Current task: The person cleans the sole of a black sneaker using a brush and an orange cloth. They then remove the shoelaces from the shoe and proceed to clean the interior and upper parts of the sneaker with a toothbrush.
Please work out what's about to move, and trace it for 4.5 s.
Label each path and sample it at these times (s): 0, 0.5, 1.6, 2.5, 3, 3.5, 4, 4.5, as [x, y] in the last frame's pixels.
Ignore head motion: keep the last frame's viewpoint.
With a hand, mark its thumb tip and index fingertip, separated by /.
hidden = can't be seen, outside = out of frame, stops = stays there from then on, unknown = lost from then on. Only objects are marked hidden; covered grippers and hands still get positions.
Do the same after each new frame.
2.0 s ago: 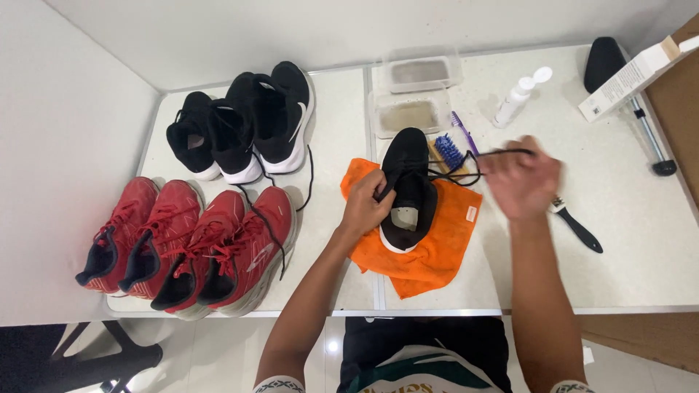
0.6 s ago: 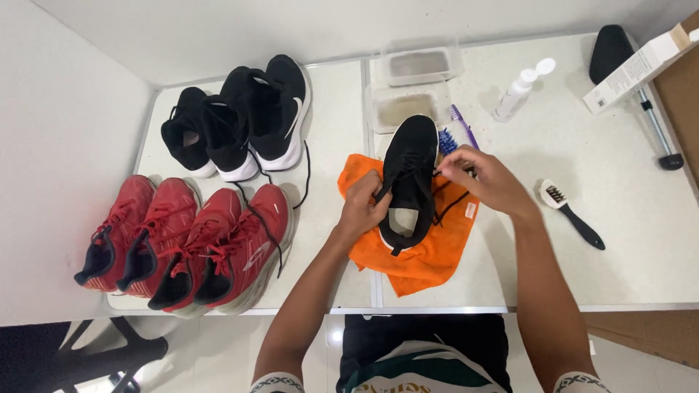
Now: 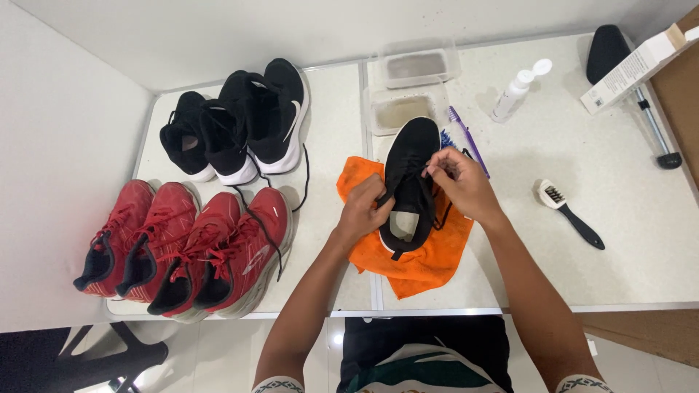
black shoelace: [439, 190] [448, 192] [443, 202] [440, 177] [450, 178] [465, 174] [456, 177] [445, 190]
right hand: [429, 168]/[425, 168] [444, 170]/[454, 140] [427, 179]/[422, 178] [433, 176]/[429, 165] [454, 161]/[448, 152] [415, 179]/[414, 173] [406, 164]/[399, 158] [436, 125]/[433, 120]

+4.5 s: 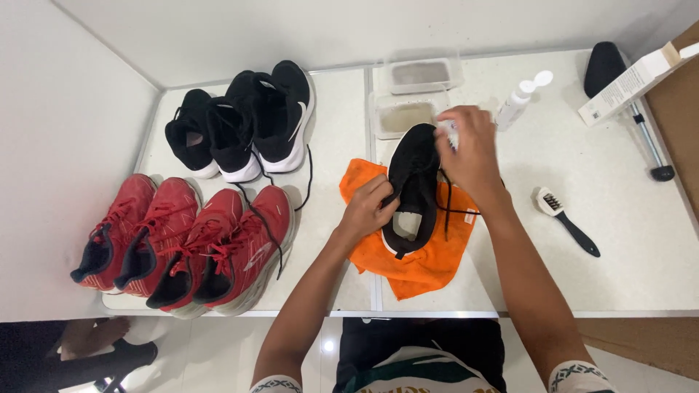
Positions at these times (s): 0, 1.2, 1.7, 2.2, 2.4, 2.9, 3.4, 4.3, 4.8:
black shoelace: [448, 193] [466, 171] [445, 175] [445, 213] [444, 210] [427, 202] [433, 178] [383, 200] [383, 200]
right hand: [441, 130]/[439, 125] [406, 175]/[404, 171] [434, 204]/[435, 210] [430, 172]/[432, 169] [405, 267]/[397, 257] [430, 181]/[427, 178] [482, 181]/[474, 175] [418, 171]/[421, 166] [416, 169]/[420, 170]

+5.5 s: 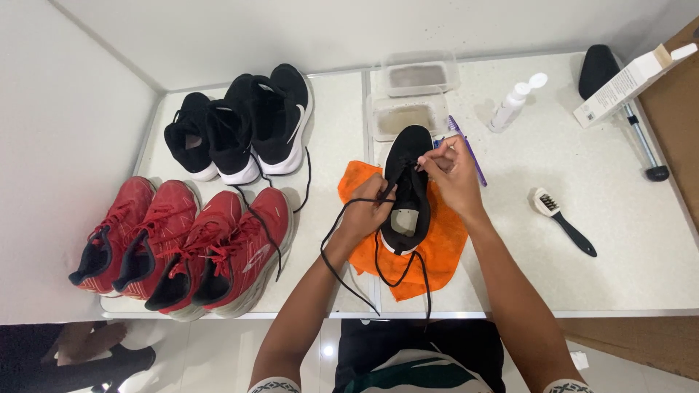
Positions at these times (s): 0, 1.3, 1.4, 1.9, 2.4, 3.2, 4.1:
black shoelace: [382, 202] [381, 203] [380, 204] [380, 206] [382, 204] [392, 184] [375, 201]
right hand: [422, 159]/[438, 155] [420, 161]/[422, 155] [429, 157]/[431, 149] [438, 153]/[445, 144] [423, 179]/[423, 170] [477, 145]/[481, 141] [418, 173]/[417, 168]

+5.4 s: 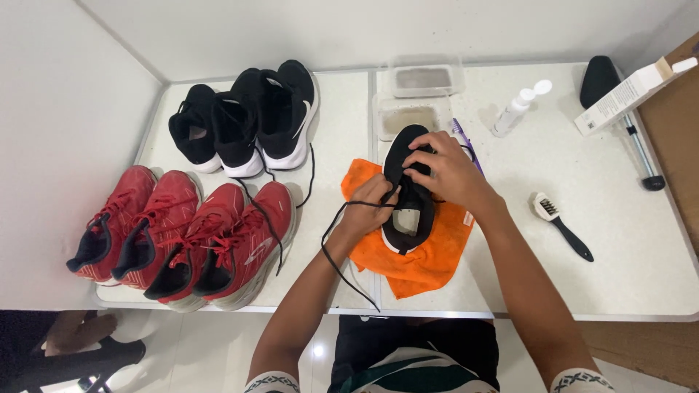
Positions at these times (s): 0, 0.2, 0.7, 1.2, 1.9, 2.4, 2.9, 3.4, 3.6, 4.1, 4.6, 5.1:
black shoelace: [380, 204] [379, 204] [377, 205] [373, 223] [379, 236] [405, 231] [415, 182] [451, 155] [449, 169] [438, 222] [379, 243] [388, 211]
right hand: [411, 172]/[411, 169] [409, 169]/[413, 169] [415, 168]/[407, 160] [414, 168]/[402, 161] [411, 167]/[410, 166] [415, 167]/[411, 163] [416, 162]/[406, 155] [467, 137]/[466, 141] [428, 209]/[422, 215] [429, 165]/[431, 163] [386, 302]/[374, 292] [425, 181]/[430, 176]

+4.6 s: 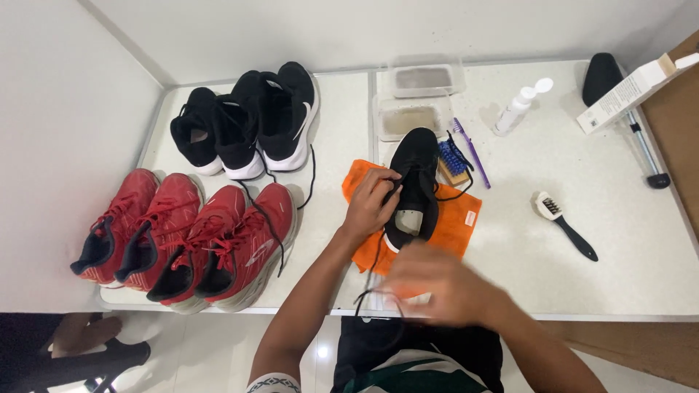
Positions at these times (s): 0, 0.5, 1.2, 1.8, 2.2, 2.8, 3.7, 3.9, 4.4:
black shoelace: [379, 246] [389, 213] [357, 228] [372, 252] [386, 234] stops
left hand: [399, 187]/[391, 192] [400, 186]/[391, 194] [396, 187]/[387, 191] [396, 184]/[387, 198] [397, 183]/[390, 197] [400, 184]/[392, 195] [377, 169]/[380, 158] [390, 147]/[392, 145] [377, 143]/[407, 154]
right hand: [387, 305]/[375, 295] [426, 182]/[432, 177] [282, 349]/[287, 323] [345, 392]/[351, 366] [408, 166]/[408, 164] [422, 163]/[428, 165] [431, 156]/[442, 167] [429, 158]/[442, 171] [414, 166]/[430, 159]

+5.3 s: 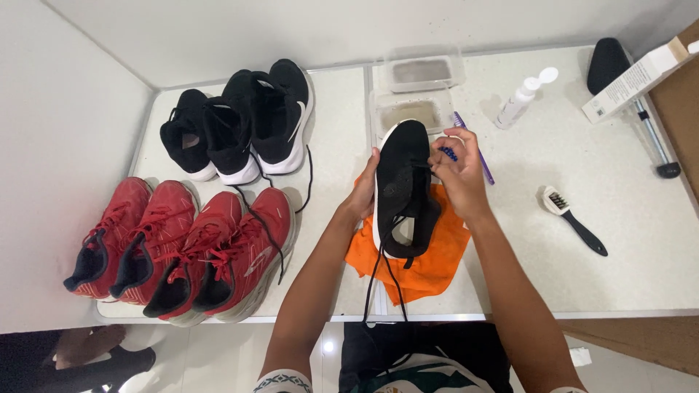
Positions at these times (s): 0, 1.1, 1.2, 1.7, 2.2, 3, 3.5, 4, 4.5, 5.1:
black sneaker with white sole: [404, 189] [399, 186] [400, 185] [398, 188] [395, 186] [393, 187] stops
black shoelace: [388, 236] [389, 239] [390, 237] [390, 236] [387, 238] [383, 237] [423, 165] [450, 160] [421, 166] [429, 164]
left hand: [376, 144]/[406, 154] [388, 177]/[394, 165] [390, 175]/[394, 164] [389, 177]/[395, 174] [388, 175]/[394, 168] [381, 175]/[395, 171] stops
right hand: [432, 167]/[447, 135] [435, 160]/[441, 150] [439, 158]/[450, 147] [452, 151]/[448, 140] [422, 166]/[424, 161] [420, 173]/[423, 166] [461, 150]/[469, 146] [462, 146]/[490, 130] [418, 170]/[421, 167] [430, 167]/[432, 160]

